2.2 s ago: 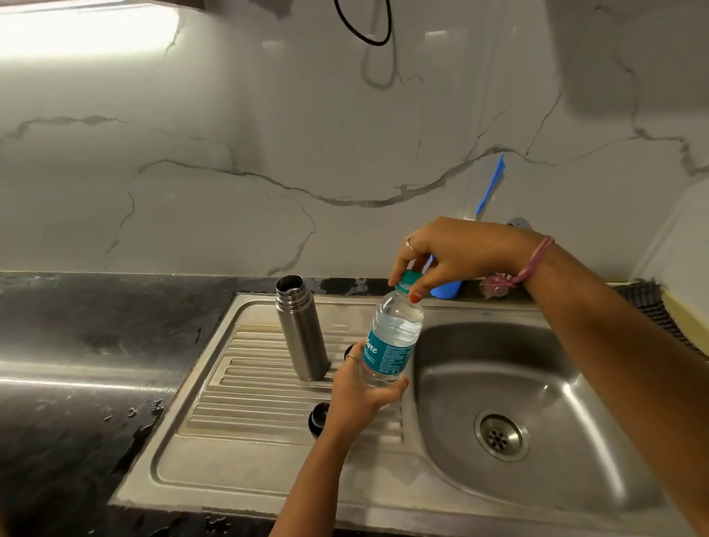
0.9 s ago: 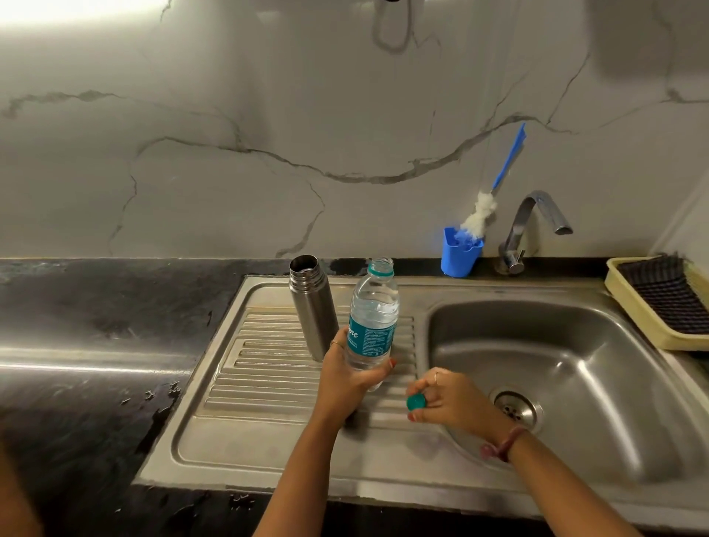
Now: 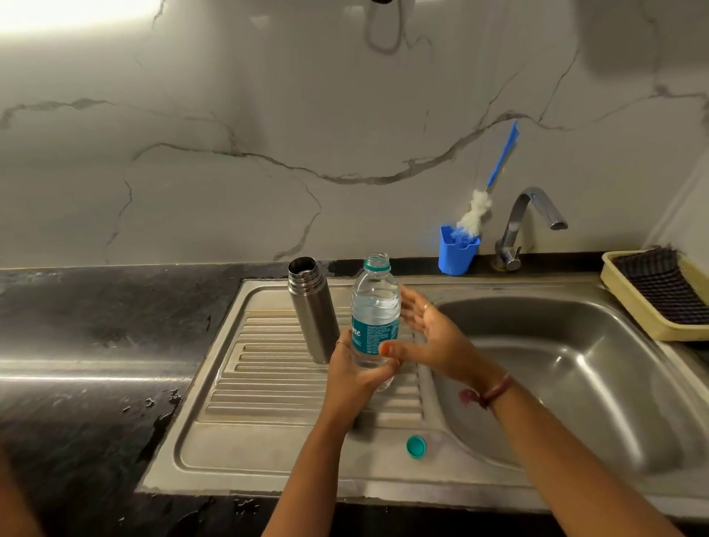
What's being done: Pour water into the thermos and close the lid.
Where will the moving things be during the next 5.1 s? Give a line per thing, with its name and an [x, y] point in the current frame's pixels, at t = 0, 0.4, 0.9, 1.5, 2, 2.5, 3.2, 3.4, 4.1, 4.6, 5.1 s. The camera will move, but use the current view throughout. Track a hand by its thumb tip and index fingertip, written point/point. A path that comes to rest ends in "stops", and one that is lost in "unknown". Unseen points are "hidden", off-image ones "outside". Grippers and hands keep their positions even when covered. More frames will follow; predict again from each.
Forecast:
clear plastic water bottle with teal label: [376, 317] [385, 310] [406, 295] [433, 295] [473, 291] [536, 283] [602, 279] [611, 280] [626, 272] [633, 270] [638, 270]
stainless steel thermos: [315, 311] [315, 311] [315, 311] [315, 310] [324, 269] [426, 263] [506, 316] [512, 320] [515, 325] [514, 329] [516, 334]
left hand: [401, 363]/[374, 326] [406, 356]/[381, 312] [330, 304]/[299, 283] [339, 305]/[309, 290] [348, 268]/[318, 249] [451, 267]/[422, 241] [538, 325]/[504, 291] [544, 328]/[509, 293] [548, 332]/[511, 298] [547, 337]/[508, 300] [549, 341]/[510, 304]
right hand: [378, 351]/[391, 287] [363, 318]/[383, 283] [382, 298]/[398, 269] [412, 295]/[425, 271] [451, 290]/[462, 265] [511, 288]/[530, 256] [577, 302]/[581, 245] [583, 301]/[583, 242] [591, 296]/[588, 238] [596, 296]/[592, 237] [604, 297]/[598, 243]

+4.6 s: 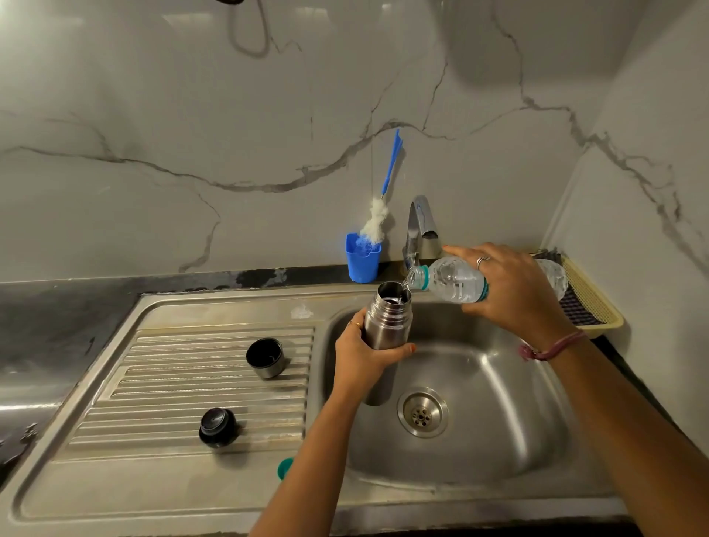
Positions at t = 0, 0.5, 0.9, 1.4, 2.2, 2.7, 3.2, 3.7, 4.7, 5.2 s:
clear plastic water bottle with teal label: [483, 280] [488, 280] [490, 277] [491, 273] [495, 267] [497, 265] [497, 262] [499, 259] [497, 247] [494, 240]
stainless steel thermos: [385, 341] [388, 346] [390, 348] [391, 348] [393, 349] [396, 351] [394, 354] [393, 355] [388, 361] [389, 362]
left hand: [412, 349]/[382, 312] [415, 352]/[385, 315] [417, 356]/[386, 315] [418, 355]/[385, 315] [420, 356]/[388, 315] [422, 359]/[391, 318] [422, 361]/[391, 321] [420, 363]/[390, 323] [416, 367]/[386, 330] [418, 369]/[387, 330]
right hand: [454, 306]/[447, 248] [462, 307]/[454, 254] [464, 306]/[456, 253] [461, 300]/[456, 250] [465, 295]/[461, 245] [471, 292]/[461, 242] [475, 287]/[462, 240] [476, 286]/[461, 242] [480, 252]/[450, 228] [480, 247]/[446, 231]

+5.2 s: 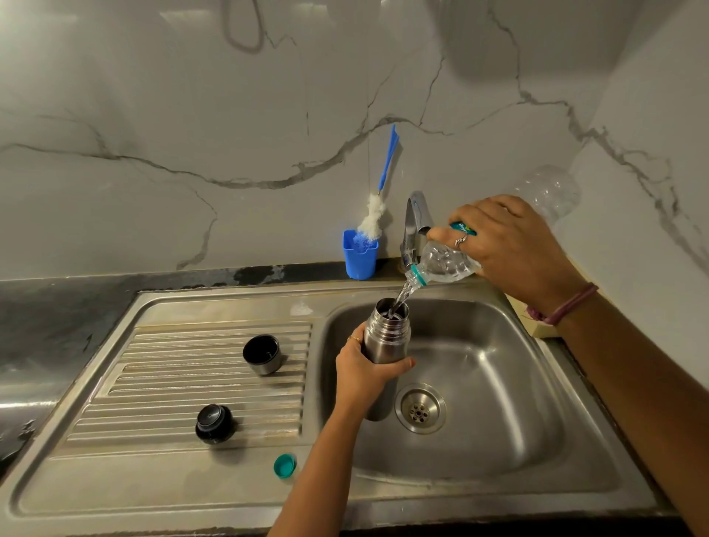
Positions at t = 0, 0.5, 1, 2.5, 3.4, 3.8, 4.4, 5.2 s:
clear plastic water bottle with teal label: [490, 235] [486, 228] [477, 223] [357, 259] [306, 301] [314, 317] [314, 327] [328, 335]
stainless steel thermos: [385, 358] [389, 358] [390, 356] [252, 282] [165, 323] [172, 333] stops
left hand: [413, 365]/[383, 326] [416, 365]/[387, 327] [416, 364]/[387, 327] [280, 283]/[257, 259] [196, 319]/[166, 300] [200, 329]/[173, 310] [200, 331]/[169, 310] [172, 328]/[100, 299]
right hand: [476, 242]/[441, 226] [480, 246]/[435, 227] [471, 237]/[423, 222] [329, 263]/[352, 220] [281, 306]/[306, 268] [287, 322]/[313, 282] [289, 334]/[314, 291] [306, 342]/[329, 299]

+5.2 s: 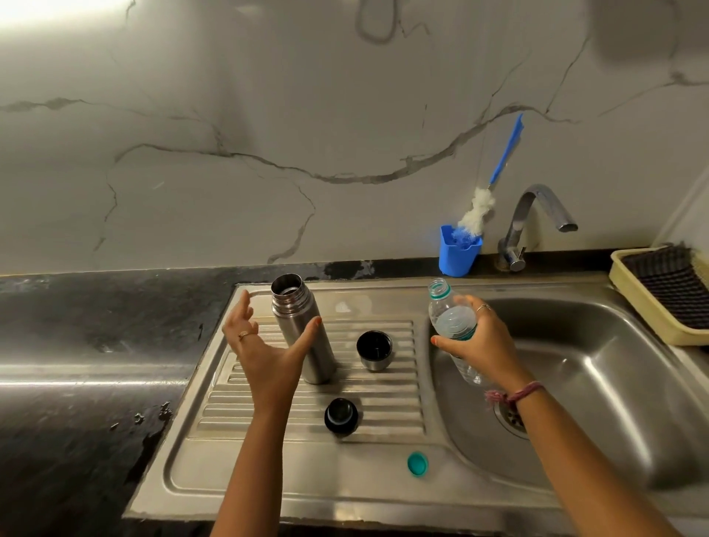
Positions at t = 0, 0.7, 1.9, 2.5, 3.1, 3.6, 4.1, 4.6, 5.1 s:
clear plastic water bottle with teal label: [458, 334] [484, 353] [513, 344] [499, 342] [492, 347] [451, 283] [409, 268] [399, 273] [399, 273]
teal bottle cap: [418, 464] [417, 460] [466, 280] [465, 269] [478, 268] [443, 223] [408, 228] [401, 234] [400, 232]
left hand: [316, 323]/[249, 292] [432, 468]/[428, 423] [464, 287]/[452, 281] [462, 273]/[460, 266] [469, 262]/[477, 254] [405, 292]/[397, 272] [320, 352]/[318, 347] [294, 360]/[295, 349] [286, 363]/[284, 351]
right hand: [434, 341]/[455, 298] [454, 360]/[470, 316] [471, 343]/[491, 297] [461, 341]/[473, 294] [474, 339]/[454, 312] [443, 304]/[448, 287] [399, 283]/[416, 265] [389, 288]/[406, 271] [401, 302]/[427, 277]

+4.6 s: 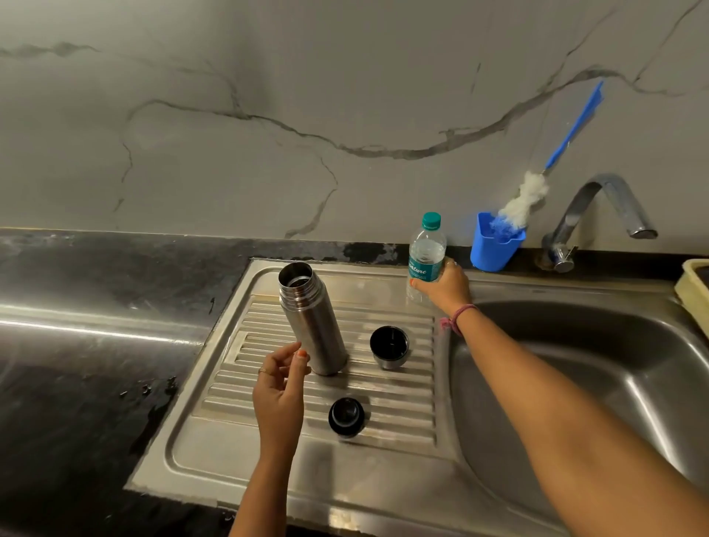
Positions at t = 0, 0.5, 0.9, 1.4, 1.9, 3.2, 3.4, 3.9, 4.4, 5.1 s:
stainless steel thermos: [314, 320] [314, 320] [314, 320] [314, 320] [312, 323] [507, 374] [523, 375] [524, 375] [523, 381] [531, 380]
black thermos stopper: [347, 416] [347, 416] [347, 416] [346, 417] [384, 398] [578, 303] [582, 311] [587, 309] [581, 320] [602, 316]
left hand: [300, 356]/[302, 344] [292, 357]/[290, 345] [315, 352]/[281, 327] [344, 338]/[298, 304] [340, 333]/[308, 312] [550, 404]/[500, 334] [559, 402]/[521, 339] [562, 402]/[519, 338] [557, 410]/[521, 349] [571, 411]/[528, 341]
right hand: [411, 279]/[433, 262] [424, 300]/[456, 272] [341, 450]/[363, 377] [332, 434]/[344, 384] [369, 424]/[385, 372] [588, 327]/[537, 266] [584, 314]/[539, 245] [625, 345]/[554, 249] [595, 360]/[542, 284] [621, 363]/[562, 277]

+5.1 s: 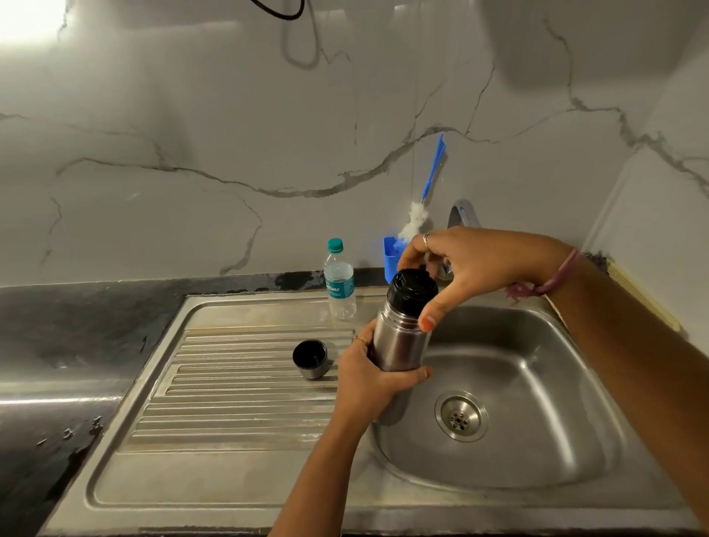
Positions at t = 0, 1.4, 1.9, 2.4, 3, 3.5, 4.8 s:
black thermos stopper: [412, 291] [410, 302] [410, 301] [405, 301] [408, 302] [410, 309] [407, 311]
left hand: [428, 375]/[396, 326] [427, 385]/[399, 334] [427, 385]/[398, 335] [424, 384]/[394, 338] [423, 382]/[393, 331] [420, 388]/[392, 336] [413, 389]/[390, 335]
right hand: [421, 321]/[395, 270] [404, 322]/[396, 283] [414, 330]/[384, 272] [406, 341]/[371, 275] [412, 335]/[369, 282] [391, 329]/[378, 296] [386, 315]/[371, 301]

